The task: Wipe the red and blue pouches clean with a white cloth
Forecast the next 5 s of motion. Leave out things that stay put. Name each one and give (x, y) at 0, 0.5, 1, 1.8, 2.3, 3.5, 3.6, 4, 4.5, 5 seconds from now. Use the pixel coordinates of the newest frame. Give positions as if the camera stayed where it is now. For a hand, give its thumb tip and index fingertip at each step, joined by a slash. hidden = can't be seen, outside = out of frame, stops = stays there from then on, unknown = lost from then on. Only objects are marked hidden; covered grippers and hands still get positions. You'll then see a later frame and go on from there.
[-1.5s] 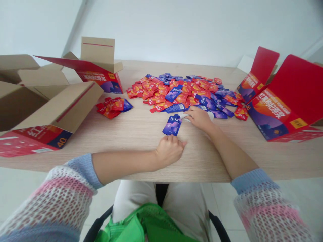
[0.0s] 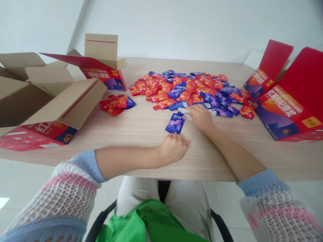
white cloth: (192, 113) (189, 117) (192, 117) (175, 128) (178, 122) (182, 115) (187, 113) (187, 118) (187, 121) (198, 116)
right hand: (187, 114)/(184, 110) (176, 127)/(171, 126) (183, 126)/(177, 131) (179, 127)/(175, 125) (177, 124)/(176, 121) (179, 117)/(177, 114) (183, 114)/(183, 111) (187, 115)/(183, 111) (181, 128)/(171, 131) (193, 118)/(183, 120)

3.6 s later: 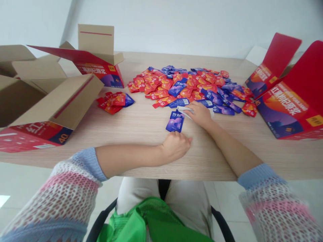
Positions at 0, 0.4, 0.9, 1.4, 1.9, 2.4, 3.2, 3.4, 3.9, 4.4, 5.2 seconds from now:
white cloth: (188, 111) (188, 116) (188, 119) (199, 114) (182, 125) (195, 111) (191, 114) (197, 111) (188, 115) (191, 120) (186, 118)
left hand: (190, 140)/(181, 143) (189, 141)/(181, 144) (189, 140)/(182, 142) (190, 139)/(181, 142) (190, 140)/(181, 142) (187, 139)/(180, 143) (185, 138)/(181, 142) (184, 139)/(181, 143) (184, 139)/(182, 142) (182, 139)/(182, 141) (186, 139)/(181, 142)
right hand: (184, 111)/(183, 108) (188, 113)/(184, 109) (182, 127)/(172, 130) (194, 116)/(184, 118) (185, 122)/(176, 124) (193, 111)/(184, 109) (182, 117)/(174, 118) (188, 112)/(179, 111) (187, 113)/(182, 108) (183, 128)/(173, 132) (190, 115)/(179, 116)

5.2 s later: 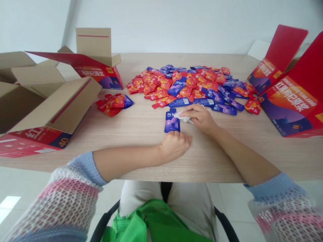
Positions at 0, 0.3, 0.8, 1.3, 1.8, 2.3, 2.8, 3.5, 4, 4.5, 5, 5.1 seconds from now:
white cloth: (186, 118) (188, 119) (203, 111) (203, 113) (205, 112) (204, 112) (205, 112) (206, 113) (205, 112) (204, 112) (190, 113) (187, 121)
blue pouch: (172, 122) (171, 120) (172, 121) (175, 120) (166, 114) (109, 100) (95, 108) (103, 103) stops
blue pouch: (179, 102) (179, 102) (179, 102) (179, 102) (179, 102) (179, 102) (179, 102) (179, 102) (183, 102) (174, 106) (176, 134) (175, 133)
left hand: (186, 139)/(182, 142) (184, 140)/(183, 141) (184, 136)/(178, 139) (173, 123)/(164, 122) (161, 109)/(158, 110) (105, 96)/(101, 94) (111, 100)/(107, 100) (153, 101)/(151, 104) (188, 107)/(181, 100) (174, 113)/(175, 105) (169, 132)/(183, 130) (169, 125)/(177, 123)
right hand: (189, 115)/(179, 117) (179, 128)/(168, 130) (192, 114)/(187, 111) (192, 116)/(188, 111) (192, 116)/(187, 111) (194, 114)/(187, 111) (193, 115)/(187, 111) (192, 116)/(187, 110) (192, 117)/(189, 110) (192, 114)/(188, 110) (189, 111)/(189, 107) (184, 116)/(183, 112)

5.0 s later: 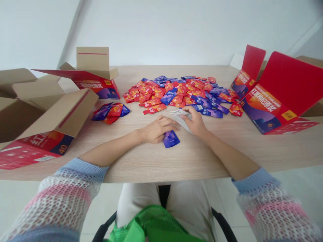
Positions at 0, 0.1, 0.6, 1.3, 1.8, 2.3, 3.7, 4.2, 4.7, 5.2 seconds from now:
white cloth: (182, 118) (180, 125) (182, 124) (175, 127) (174, 127) (187, 120) (175, 127) (185, 118) (175, 127) (180, 120)
blue pouch: (171, 138) (169, 137) (169, 135) (164, 135) (166, 138) (165, 131) (167, 128) (168, 128) (168, 127) (173, 129)
left hand: (164, 136)/(176, 133) (163, 129)/(170, 127) (171, 144)/(172, 122) (163, 144)/(170, 123) (163, 147)/(169, 124) (165, 142)/(167, 119) (167, 143)/(168, 117) (169, 140)/(166, 119) (169, 140)/(169, 120) (164, 132)/(171, 122)
right hand: (180, 116)/(181, 113) (176, 121)/(176, 117) (178, 120)/(177, 116) (171, 135)/(162, 134) (174, 130)/(164, 134) (185, 122)/(172, 123) (166, 139)/(160, 136) (178, 122)/(171, 116) (170, 132)/(162, 127) (171, 127)/(167, 122)

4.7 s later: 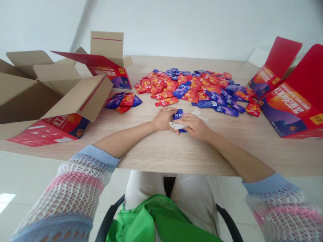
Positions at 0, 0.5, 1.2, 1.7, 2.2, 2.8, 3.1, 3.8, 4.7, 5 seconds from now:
white cloth: (188, 121) (192, 115) (196, 125) (197, 112) (197, 122) (192, 125) (191, 124) (186, 123) (187, 122) (193, 116)
left hand: (179, 134)/(180, 114) (175, 126)/(182, 116) (172, 118)/(180, 114) (173, 117)/(178, 114) (176, 116)/(177, 116) (168, 122)/(178, 113) (168, 125)/(177, 108) (171, 133)/(180, 115) (175, 133)/(181, 116) (175, 133)/(181, 116)
right hand: (183, 125)/(175, 120) (183, 121)/(178, 116) (193, 129)/(185, 132) (193, 113)/(184, 110) (193, 127)/(180, 125) (182, 131)/(176, 134) (184, 130)/(175, 134) (181, 127)/(173, 127) (185, 125)/(174, 126) (185, 121)/(179, 121)

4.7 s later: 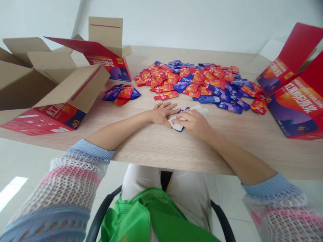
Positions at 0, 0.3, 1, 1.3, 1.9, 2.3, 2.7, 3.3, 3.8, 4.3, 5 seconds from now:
white cloth: (186, 118) (193, 112) (186, 118) (194, 112) (214, 109) (196, 110) (197, 117) (203, 106) (191, 110) (202, 104) (208, 107)
blue pouch: (180, 120) (180, 122) (179, 120) (180, 120) (187, 115) (188, 118) (188, 111) (186, 111) (186, 116) stops
left hand: (173, 128)/(181, 111) (173, 128)/(181, 111) (175, 129)/(181, 111) (176, 128)/(181, 110) (179, 123)/(180, 108) (180, 123)/(183, 120) (177, 124)/(177, 125) (178, 119)/(178, 119) (178, 120)/(173, 121) (172, 121)/(181, 119) (178, 119)/(180, 119)
right hand: (183, 121)/(173, 121) (185, 116)/(178, 116) (186, 119)/(178, 121) (188, 116)/(182, 116) (207, 107)/(197, 103) (195, 112)/(184, 113) (195, 120)/(183, 121) (202, 108)/(196, 105) (191, 112)/(183, 109) (206, 104)/(195, 100) (202, 106)/(196, 105)

